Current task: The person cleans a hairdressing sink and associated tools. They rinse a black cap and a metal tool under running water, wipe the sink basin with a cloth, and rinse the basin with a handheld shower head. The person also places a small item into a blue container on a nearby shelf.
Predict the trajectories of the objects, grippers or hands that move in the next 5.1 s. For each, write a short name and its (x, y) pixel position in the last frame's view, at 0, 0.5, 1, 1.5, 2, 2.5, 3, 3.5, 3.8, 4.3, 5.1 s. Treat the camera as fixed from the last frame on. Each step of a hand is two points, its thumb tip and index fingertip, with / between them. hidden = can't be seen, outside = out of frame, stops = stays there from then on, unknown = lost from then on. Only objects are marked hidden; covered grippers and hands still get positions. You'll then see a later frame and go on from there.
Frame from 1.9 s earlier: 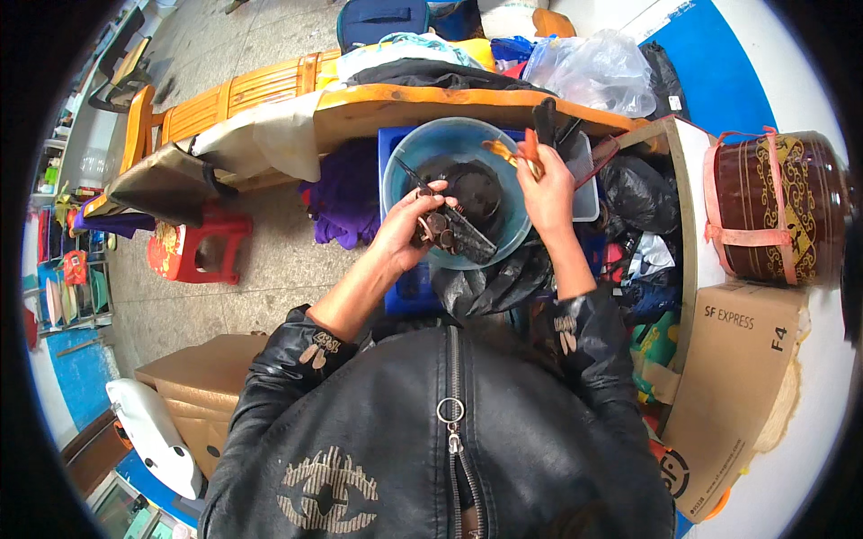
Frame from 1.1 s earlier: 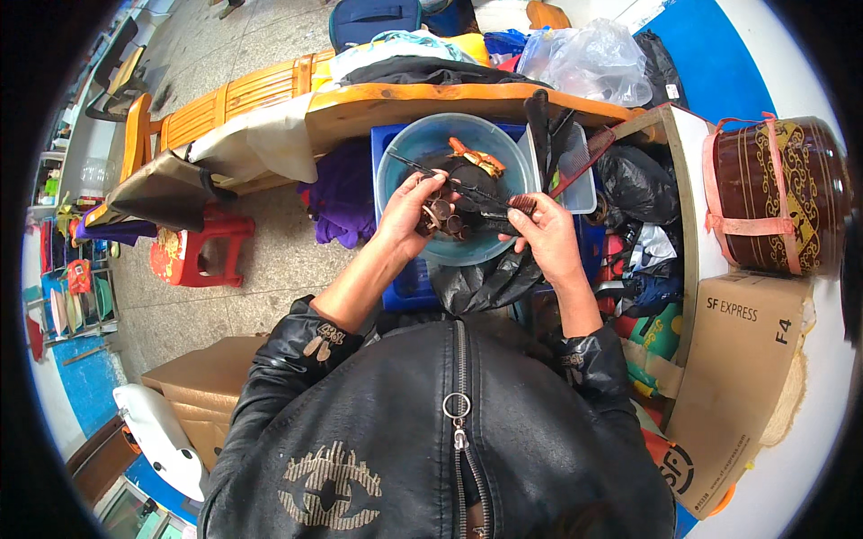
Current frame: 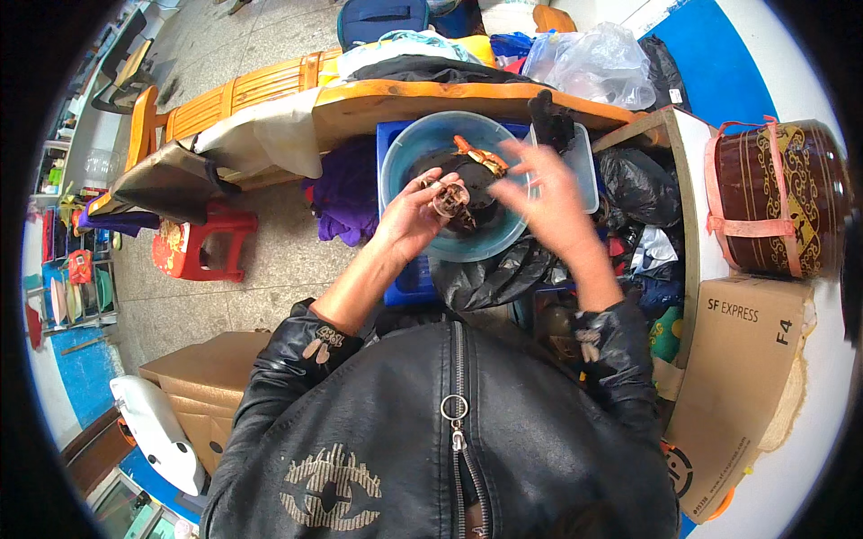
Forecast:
bunch of brown hair clips: (453, 205) (482, 146) (458, 151) hidden hidden hidden hidden hidden hidden hidden hidden
small crumpled white wipe: hidden hidden hidden hidden hidden hidden hidden (131, 429) (131, 429) (131, 429) (147, 450)
left hand: (436, 183)/(440, 170) (404, 187)/(415, 189) (300, 247)/(304, 205) (268, 290)/(250, 255) (220, 334)/(204, 326) (195, 368)/(189, 365) (134, 347)/(130, 345) (134, 423)/(132, 425) (139, 419)/(137, 421) (142, 414)/(139, 415) (154, 435)/(158, 444)
right hand: (504, 189)/(512, 148) (485, 161)/(484, 139) (482, 176)/(479, 144) (377, 235)/(368, 216) (191, 303)/(185, 297) (162, 330)/(160, 329) (125, 287)/(125, 286) (106, 297)/(106, 297) (95, 308)/(96, 308) (91, 326)/(92, 327) (96, 363)/(98, 366)

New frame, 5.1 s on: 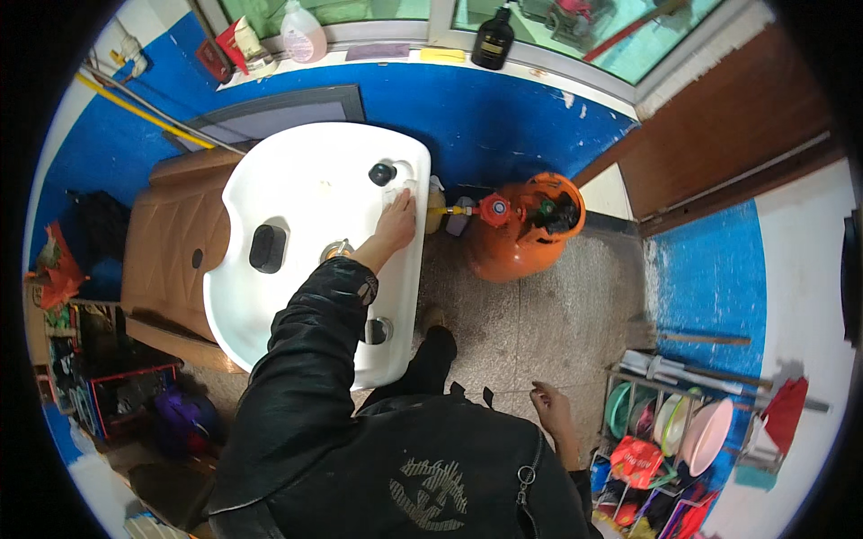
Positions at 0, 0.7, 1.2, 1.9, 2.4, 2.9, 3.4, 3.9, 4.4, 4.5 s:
green and white toothbrush: (341, 248) (341, 248) (341, 248) (341, 248) (341, 248) (341, 248) (341, 248) (350, 285) (350, 284) (357, 289)
small crumpled white wipe: (402, 193) (386, 207) (396, 182) (406, 158) (405, 261) (409, 254) (413, 246) stops
left hand: (410, 220)/(411, 199) (412, 223)/(407, 211) (315, 306)/(307, 296) (337, 345)/(330, 340) (372, 395)/(359, 389) (383, 410)/(375, 407) (378, 374)/(369, 369) (354, 337)/(355, 340) (313, 276)/(302, 280) (314, 274)/(309, 276)
right hand: (533, 396)/(536, 384) (413, 208)/(405, 207) (382, 162)/(371, 165) (427, 165)/(415, 163) (415, 243)/(412, 241) (399, 243)/(394, 243) (341, 239)/(339, 236) (363, 273)/(359, 270) (363, 270)/(356, 270) (368, 243)/(354, 240)

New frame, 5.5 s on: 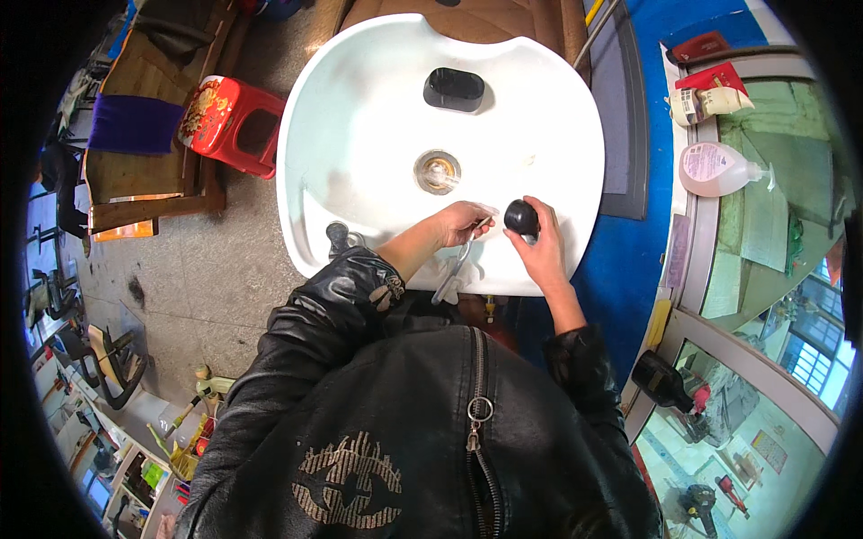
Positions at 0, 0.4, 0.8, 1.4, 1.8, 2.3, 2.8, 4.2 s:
green and white toothbrush: (461, 259) (435, 250) (457, 226) (358, 156) (359, 184) (346, 172) (324, 191) (327, 199)
small crumpled white wipe: (458, 278) (458, 278) (458, 278) (452, 266) (486, 277) hidden hidden (479, 270)
stained translucent white cloth: (527, 162) (527, 162) (527, 162) (527, 162) (527, 162) (527, 162) (527, 162) (512, 172)
black handheld shower head: (520, 218) (544, 244) (532, 246) stops
left hand: (488, 207)/(495, 216) (478, 204)/(481, 210) (472, 217)/(469, 221) (356, 140)/(358, 135) (363, 190)/(361, 174) (357, 171)/(352, 159) (332, 196)/(330, 183) (316, 199)/(316, 189)
right hand: (507, 236)/(521, 203) (534, 242)/(544, 230) (500, 226)/(510, 226) (451, 280)/(448, 264) (491, 279)/(491, 274) (452, 186)/(449, 179) (439, 183)/(438, 174) (499, 180)/(492, 175)

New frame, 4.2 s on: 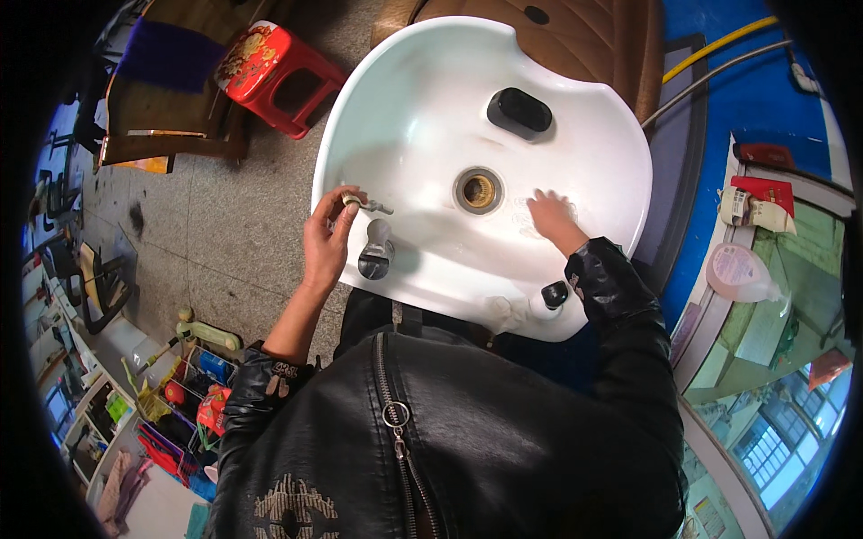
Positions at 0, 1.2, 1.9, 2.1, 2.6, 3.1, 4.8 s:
green and white toothbrush: (368, 205) (359, 208) (376, 200) (372, 199) (352, 205) (325, 190) (340, 207)
stained translucent white cloth: (553, 216) (554, 210) (554, 210) (554, 210) (554, 210) (554, 210) (521, 217)
left hand: (357, 204)/(358, 190) (356, 217)/(357, 203) (366, 207)/(367, 194) (361, 206)/(362, 193) (346, 214)/(347, 203) (317, 194)/(318, 179) (316, 204)/(319, 189)
right hand: (535, 214)/(529, 207) (471, 203)/(473, 202) (468, 206)/(468, 204) (470, 207)/(472, 209) (472, 201)/(473, 197) (401, 170)/(400, 164) (504, 235)/(513, 213)

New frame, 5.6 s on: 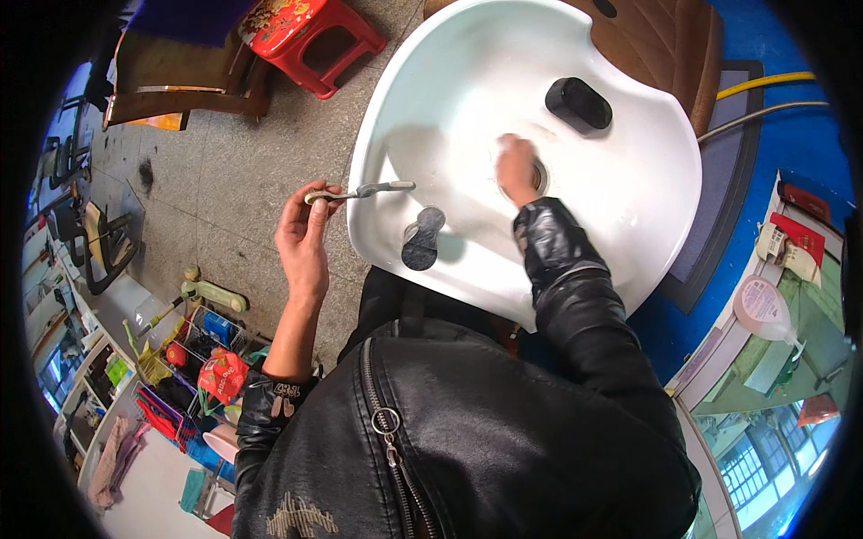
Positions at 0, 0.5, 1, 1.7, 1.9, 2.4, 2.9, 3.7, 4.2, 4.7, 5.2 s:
green and white toothbrush: (360, 191) (358, 192) (347, 196) (374, 172) (379, 175) (439, 178) (449, 190) (468, 214) (528, 242) (563, 260) (572, 231)
stained translucent white cloth: (507, 148) (566, 185) (465, 176) (458, 161) (484, 163) stops
small metal drain plug: hidden hidden hidden hidden (473, 119) (482, 139) (489, 156) stops
left hand: (319, 200)/(322, 183) (322, 200)/(324, 182) (313, 207)/(312, 187) (336, 194)/(337, 178) (336, 192)/(336, 176) (396, 185)/(400, 170) (417, 184)/(423, 172) (445, 179)/(451, 175) (597, 241)/(594, 237) (613, 249)/(601, 261) (533, 250)/(528, 245)
right hand: (505, 153)/(502, 141) (555, 199)/(571, 175) (477, 185)/(483, 172) (497, 158)/(499, 149) (489, 123)/(477, 112) (544, 186)/(545, 161) (560, 179)/(561, 167) (568, 272)/(575, 277) (606, 288)/(609, 276) (611, 275)/(614, 264) (571, 246)/(577, 234)

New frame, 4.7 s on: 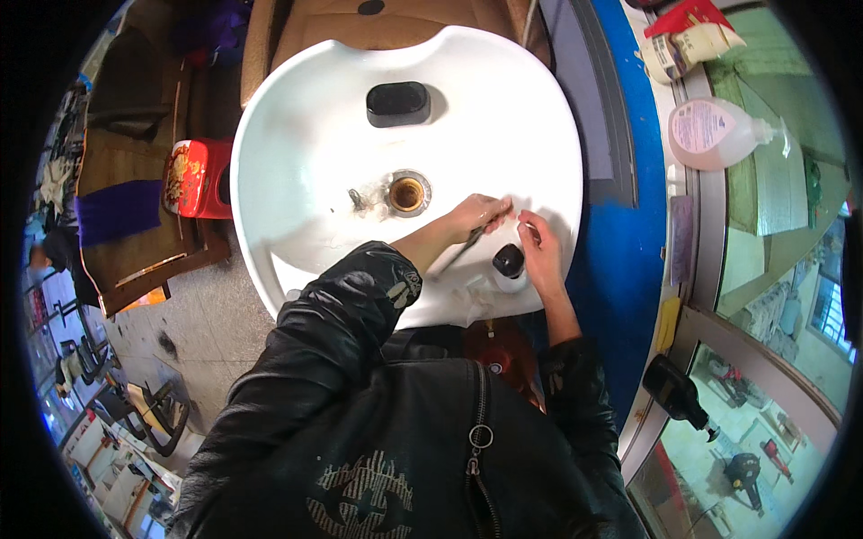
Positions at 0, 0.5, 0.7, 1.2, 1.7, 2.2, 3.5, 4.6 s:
green and white toothbrush: (469, 243) (471, 210) (457, 222) (286, 235) (248, 290) (251, 285) (253, 290) (247, 314)
stained translucent white cloth: (371, 202) (371, 202) (371, 202) (394, 192) (421, 192) (372, 215) (354, 232) (295, 242)
left hand: (511, 200)/(511, 219) (458, 248)/(456, 245) (460, 240)/(459, 234) (288, 232)/(294, 225) (240, 289)/(246, 282) (242, 282)/(249, 275) (247, 287)/(253, 279) (238, 310)/(244, 303)
right hand: (521, 226)/(522, 214) (478, 224)/(480, 209) (456, 208)/(455, 194) (390, 188)/(393, 169) (407, 197)/(423, 179) (414, 185)/(416, 187) (349, 236)/(351, 217) (277, 254)/(284, 238)

